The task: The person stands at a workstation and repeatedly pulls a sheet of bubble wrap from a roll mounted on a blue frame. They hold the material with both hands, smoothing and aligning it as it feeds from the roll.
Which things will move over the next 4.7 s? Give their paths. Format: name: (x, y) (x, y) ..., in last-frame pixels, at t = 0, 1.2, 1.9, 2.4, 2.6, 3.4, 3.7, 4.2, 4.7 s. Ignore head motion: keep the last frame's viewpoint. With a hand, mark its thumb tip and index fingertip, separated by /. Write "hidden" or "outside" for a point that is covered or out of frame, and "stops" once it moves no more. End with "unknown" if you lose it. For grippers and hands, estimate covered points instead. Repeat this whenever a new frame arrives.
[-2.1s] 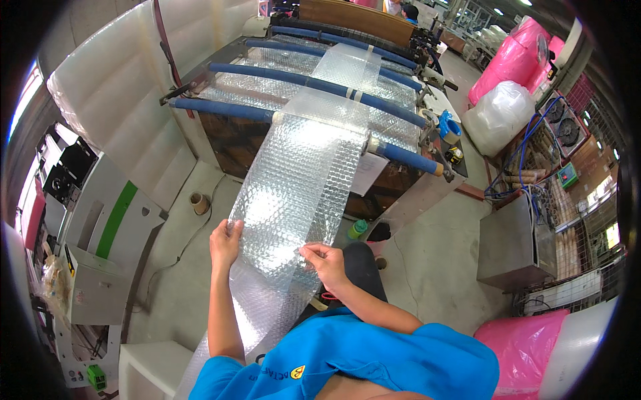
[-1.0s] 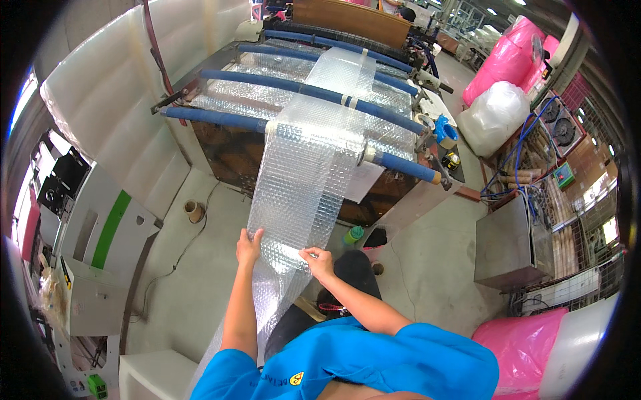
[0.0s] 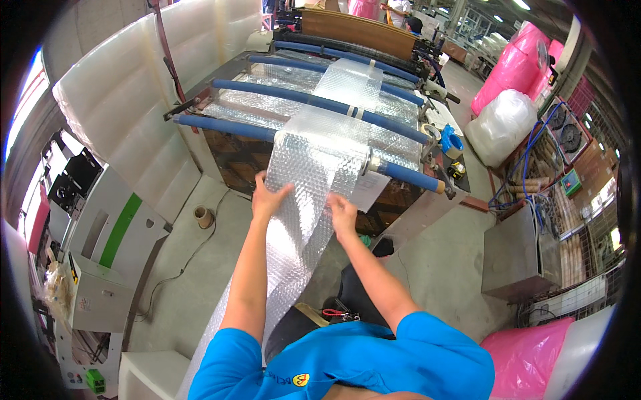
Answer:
clear bubble wrap sheet: (303, 205) (296, 225) (301, 216) (304, 209) (303, 202) (294, 220) (294, 218) (296, 218) (299, 215)
left hand: (291, 187)/(266, 175) (256, 249)/(248, 252) (265, 241)/(258, 244) (270, 219)/(264, 221) (272, 193)/(265, 198) (245, 237)/(239, 243) (248, 236)/(244, 248) (249, 236)/(248, 245) (267, 238)/(256, 241)
right hand: (330, 197)/(327, 197) (302, 266)/(304, 268) (307, 257)/(310, 258) (313, 234)/(315, 235) (317, 208)/(319, 210) (304, 258)/(303, 255) (301, 261)/(300, 262) (302, 262)/(304, 265) (305, 254)/(308, 256)

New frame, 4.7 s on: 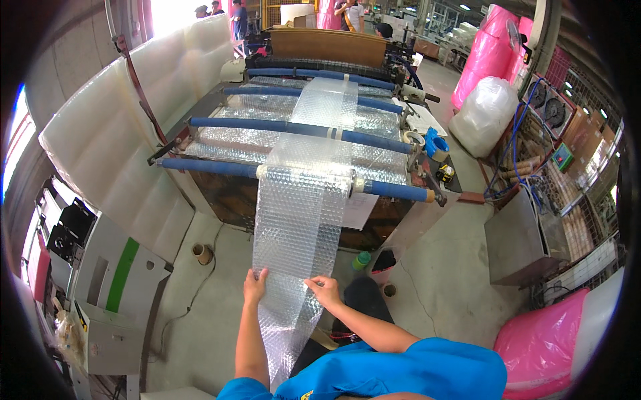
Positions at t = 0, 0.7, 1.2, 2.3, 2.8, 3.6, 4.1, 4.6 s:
clear bubble wrap sheet: (295, 243) (296, 236) (294, 237) (292, 250) (294, 248) (296, 236) (293, 229) (282, 252)
left hand: (267, 270)/(257, 274) (268, 237)/(257, 238) (277, 238)/(257, 234) (259, 276)/(251, 281) (262, 272)/(253, 278) (267, 241)/(258, 244) (277, 217)/(254, 213) (238, 282)/(229, 285)
right hand: (306, 281)/(309, 283) (311, 245)/(314, 246) (318, 244)/(313, 249) (305, 285)/(306, 285) (306, 283)/(308, 283) (311, 249)/(314, 248) (314, 221)/(316, 222) (304, 288)/(302, 291)

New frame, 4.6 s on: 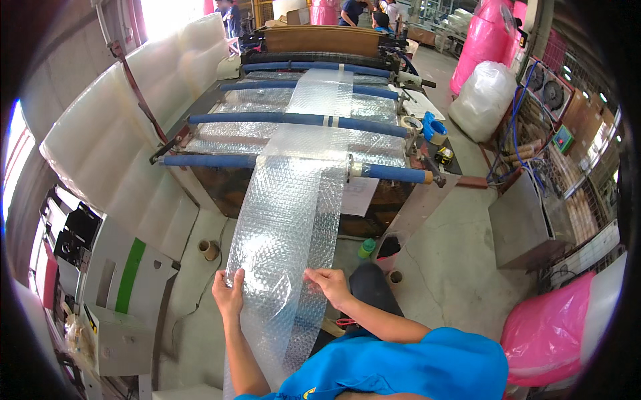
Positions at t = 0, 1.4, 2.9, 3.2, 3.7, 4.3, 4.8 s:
clear bubble wrap sheet: (283, 240) (298, 233) (287, 246) (291, 241) (298, 229) (298, 230) (296, 224)
left hand: (242, 272)/(233, 276) (269, 261)/(261, 266) (251, 254)/(242, 259) (245, 252)/(242, 266) (264, 249)/(260, 256) (265, 250)/(261, 256) (265, 230)/(261, 236)
right hand: (308, 275)/(305, 279) (312, 268)/(315, 269) (312, 262)/(311, 263) (311, 273)/(311, 273) (313, 262)/(314, 263) (313, 262)/(315, 263) (313, 242)/(315, 243)

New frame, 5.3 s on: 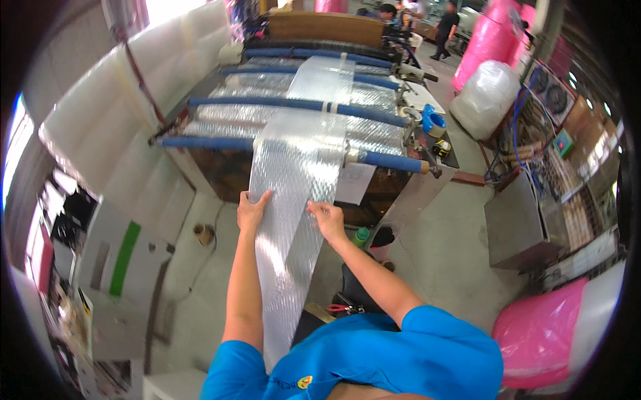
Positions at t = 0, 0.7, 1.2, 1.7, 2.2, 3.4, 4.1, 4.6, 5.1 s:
clear bubble wrap sheet: (290, 208) (282, 228) (293, 222) (290, 220) (281, 211) (280, 227) (293, 223) stops
left hand: (270, 193)/(251, 196) (246, 249)/(242, 257) (269, 244)/(262, 245) (268, 245)/(260, 244) (258, 245)/(252, 245) (242, 239)/(233, 240) (258, 240)/(254, 248) (250, 241)/(249, 249) (257, 244)/(254, 250)
right hand: (310, 206)/(309, 210) (301, 260)/(300, 256) (307, 247)/(308, 249) (304, 251)/(306, 252) (295, 249)/(298, 251) (306, 269)/(299, 266) (303, 260)/(307, 262) (302, 261)/(309, 265) (305, 262)/(311, 265)

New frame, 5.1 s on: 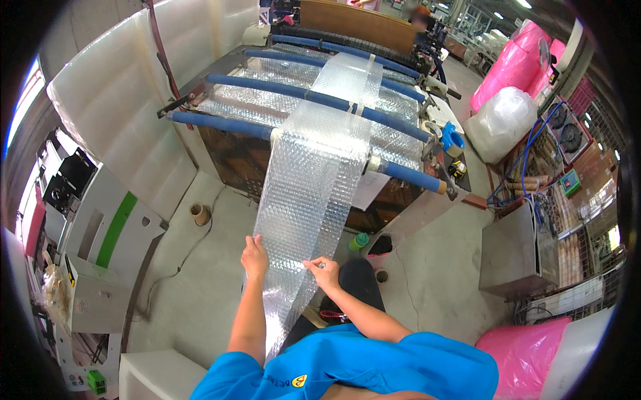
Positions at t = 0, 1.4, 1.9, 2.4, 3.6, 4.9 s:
clear bubble wrap sheet: (301, 218) (293, 221) (297, 222) (297, 218) (301, 202) (298, 216)
left hand: (259, 237)/(254, 243) (250, 243)/(242, 245) (263, 235)/(253, 237) (263, 235)/(253, 237) (280, 180)/(264, 176) (262, 227)/(254, 233)
right hand: (305, 263)/(311, 266) (305, 265)/(305, 263) (306, 258)/(306, 259) (304, 258)/(306, 259) (329, 189)/(326, 193) (304, 249)/(308, 252)

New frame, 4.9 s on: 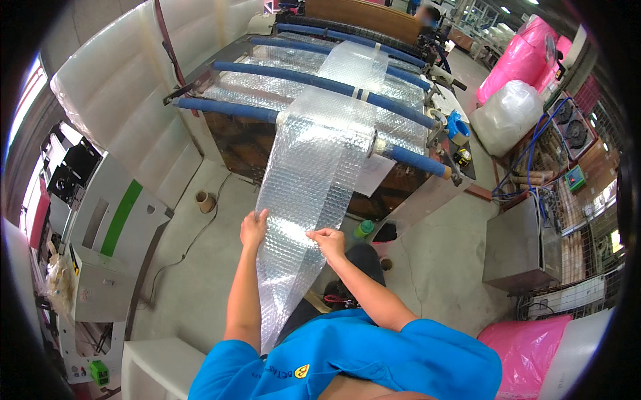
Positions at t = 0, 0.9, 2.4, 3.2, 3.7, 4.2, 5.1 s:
clear bubble wrap sheet: (302, 200) (303, 199) (297, 208) (302, 203) (304, 201) (306, 189) (287, 214)
left hand: (267, 211)/(259, 217) (268, 215)/(260, 222) (264, 217)/(252, 216) (270, 216)/(257, 220) (272, 213)/(259, 218) (280, 188)/(267, 189) (253, 227)/(235, 225)
right hand: (309, 233)/(313, 236) (309, 235)/(314, 238) (307, 244)/(309, 246) (308, 241)/(313, 247) (310, 239)/(315, 244) (318, 211)/(322, 215) (323, 229)/(315, 241)

